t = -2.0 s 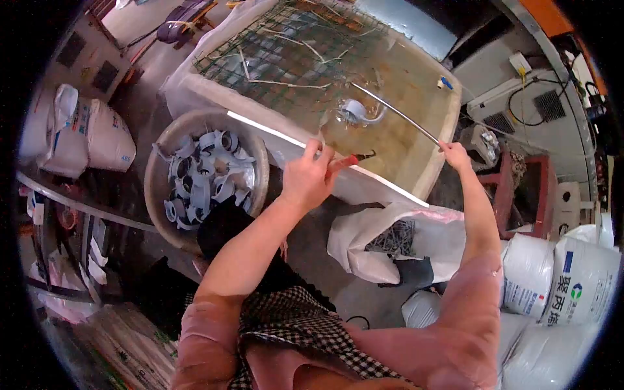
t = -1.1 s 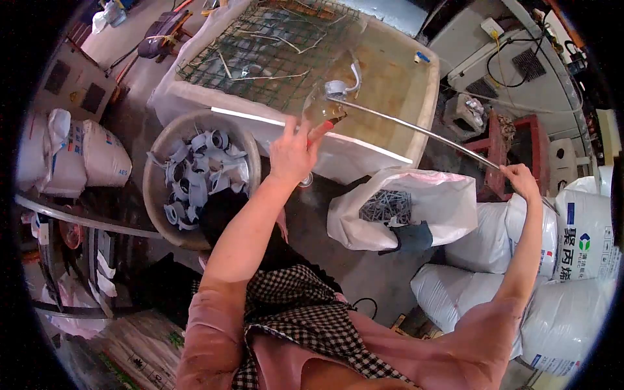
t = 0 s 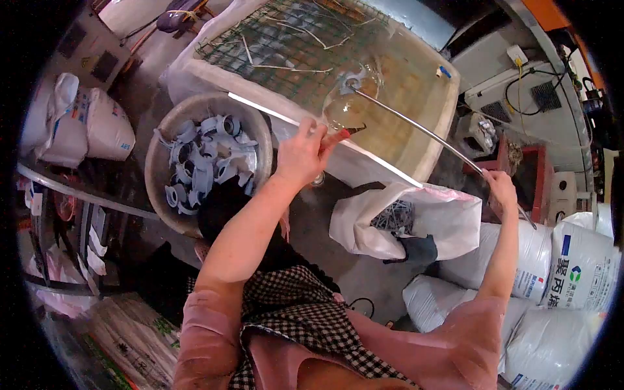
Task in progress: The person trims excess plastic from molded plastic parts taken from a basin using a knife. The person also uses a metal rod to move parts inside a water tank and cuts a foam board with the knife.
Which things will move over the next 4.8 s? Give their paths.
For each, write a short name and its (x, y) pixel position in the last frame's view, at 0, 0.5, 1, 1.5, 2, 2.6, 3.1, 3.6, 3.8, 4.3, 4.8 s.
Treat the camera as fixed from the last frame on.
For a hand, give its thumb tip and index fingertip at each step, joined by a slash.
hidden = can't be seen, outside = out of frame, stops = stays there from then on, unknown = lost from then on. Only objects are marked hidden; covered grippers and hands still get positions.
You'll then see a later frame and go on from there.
long metal rod: (439, 139) (448, 153) (424, 126) (396, 102) (438, 134) (396, 86) hidden hidden hidden hidden hidden
red-handled cutting tool: (341, 136) (346, 140) (350, 137) (355, 134) (356, 136) (362, 124) (301, 64) (181, 97) (172, 122) (171, 105) (166, 102)
white foam board: (327, 151) (330, 151) (334, 151) (339, 149) (337, 147) (332, 134) (335, 136) (330, 125) stops
gray plastic jug top with handle: (350, 84) (361, 91) hidden hidden hidden hidden hidden hidden hidden hidden hidden
gray plastic jug top with handle: hidden hidden hidden hidden hidden hidden hidden hidden (168, 153) (179, 126) (138, 135)
left hand: (330, 142)/(324, 133) (336, 145)/(331, 134) (337, 144)/(333, 133) (340, 140)/(336, 127) (342, 146)/(338, 134) (348, 138)/(341, 125) (315, 95)/(302, 66) (182, 159)/(182, 149) (178, 158)/(172, 148) (183, 136)/(176, 130) (129, 154)/(129, 144)
right hand: (483, 170)/(487, 179) (484, 188)/(487, 194) (441, 139)/(446, 145) (407, 107)/(412, 111) (478, 160)/(480, 164) (469, 148)/(470, 153) (422, 77)/(424, 72) (172, 101)/(173, 108) (165, 127)/(169, 131) (167, 113)/(167, 118) (160, 112)/(163, 114)

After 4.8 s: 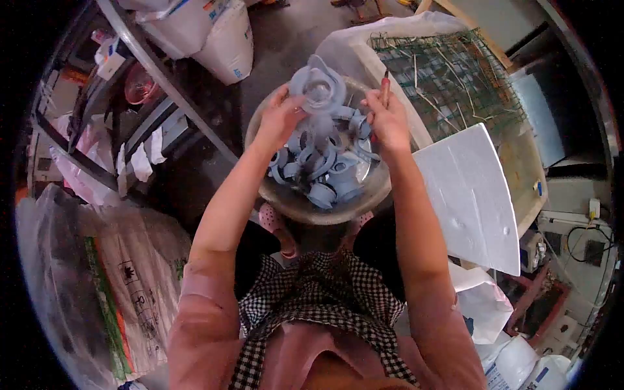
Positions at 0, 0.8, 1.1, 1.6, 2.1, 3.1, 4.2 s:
red-handled cutting tool: (385, 88) (337, 125) (335, 139) (334, 107) (319, 118) (312, 110) (346, 123)
gray plastic jug top with handle: (318, 88) (301, 122) (304, 120) (281, 100) (314, 126) (308, 117) hidden
left hand: (296, 99)/(299, 87) (273, 113)/(293, 113) (288, 128)/(311, 142) (241, 121)/(266, 141) (270, 147)/(284, 188) (266, 136)/(275, 183) (305, 126)/(288, 121)
right hand: (374, 93)/(369, 94) (317, 112)/(327, 130) (324, 104)/(325, 124) (334, 108)/(333, 118) (315, 130)/(315, 114) (319, 140)/(315, 132) (351, 127)/(359, 133)

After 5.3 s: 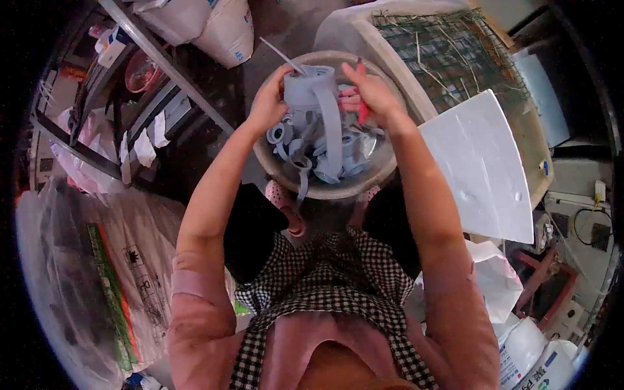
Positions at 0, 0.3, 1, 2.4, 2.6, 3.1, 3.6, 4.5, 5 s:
red-handled cutting tool: (361, 74) (354, 99) hidden (314, 102) (327, 102) (353, 104) (353, 93) (367, 74) (416, 66)
gray plastic jug top with handle: (311, 90) (318, 91) (281, 91) (310, 103) (293, 88) hidden hidden hidden hidden
gray plastic jug top with handle: hidden hidden hidden hidden hidden hidden hidden (338, 91) (340, 68)
left hand: (292, 100)/(297, 71) (307, 109)/(303, 73) (231, 90)/(284, 89) (271, 80)/(306, 104) (257, 84)/(291, 102) (256, 152)/(254, 148) (202, 190)/(202, 191) (330, 100)/(331, 90) (341, 81)/(331, 72)
right hand: (347, 63)/(343, 83) (341, 61)/(332, 73) (327, 97)/(326, 85) (326, 115)/(319, 102) (337, 107)/(353, 118) (348, 104)/(361, 110) (348, 94)/(358, 97) (366, 76)/(367, 92) (417, 68)/(406, 84)

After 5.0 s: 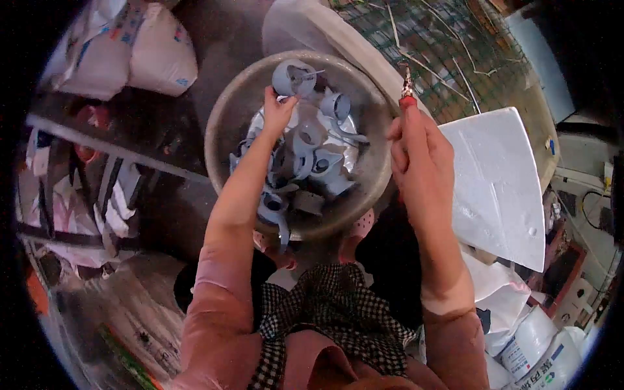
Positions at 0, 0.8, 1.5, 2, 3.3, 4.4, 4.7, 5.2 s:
red-handled cutting tool: (408, 101) (295, 141) hidden hidden (260, 190) (396, 108) (400, 87) (299, 143)
gray plastic jug top with handle: (294, 79) (171, 173) (228, 232) (214, 261) (246, 246) hidden hidden hidden
gray plastic jug top with handle: (336, 105) hidden hidden hidden hidden (335, 107) (297, 103) (241, 219)
left hand: (298, 97)/(284, 87) (144, 203)/(173, 175) (167, 243)/(206, 221) (163, 253)/(212, 262) (185, 234)/(229, 234) (330, 110)/(331, 103) (289, 102)/(287, 94) (190, 259)/(204, 221)
right hand: (412, 109)/(392, 138) (293, 160)/(299, 162) (281, 225)/(259, 199) (281, 233)/(263, 219) (291, 219)/(281, 194) (400, 116)/(408, 128) (401, 95)/(402, 118) (266, 178)/(288, 165)

